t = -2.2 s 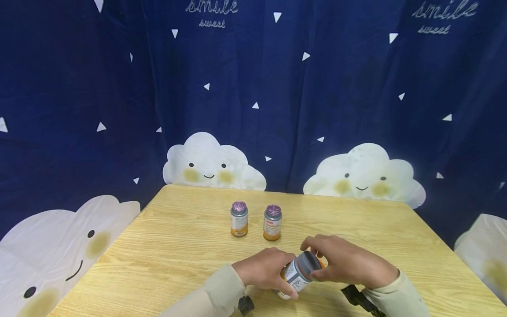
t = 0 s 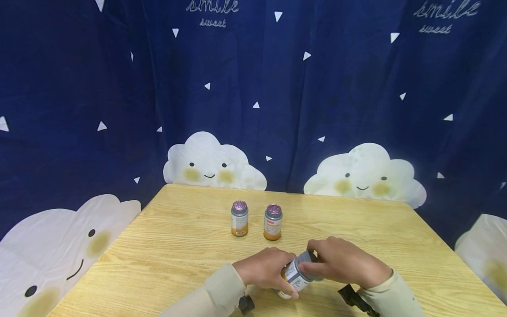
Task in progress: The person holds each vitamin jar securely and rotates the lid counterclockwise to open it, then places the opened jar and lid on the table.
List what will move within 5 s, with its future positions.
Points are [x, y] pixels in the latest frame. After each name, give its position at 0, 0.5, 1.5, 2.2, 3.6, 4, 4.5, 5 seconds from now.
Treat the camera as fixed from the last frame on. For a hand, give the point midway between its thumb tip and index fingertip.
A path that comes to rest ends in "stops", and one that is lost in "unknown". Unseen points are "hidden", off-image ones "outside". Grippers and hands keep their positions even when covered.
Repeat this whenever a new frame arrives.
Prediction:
gray vitamin jar with white and orange label: [296, 276] [296, 276] [296, 277] [295, 276] [241, 240] [232, 239] stops
gray lid with orange rim and white liner: [308, 263] [309, 262] [309, 264] [310, 259] [308, 229] [305, 233] [308, 240] [308, 241]
left hand: [299, 283] [299, 283] [299, 282] [298, 281] [251, 241] [241, 237] [239, 239] [237, 241]
right hand: [306, 266] [306, 266] [306, 262] [307, 262] [306, 228] [304, 233] [309, 241] [311, 244]

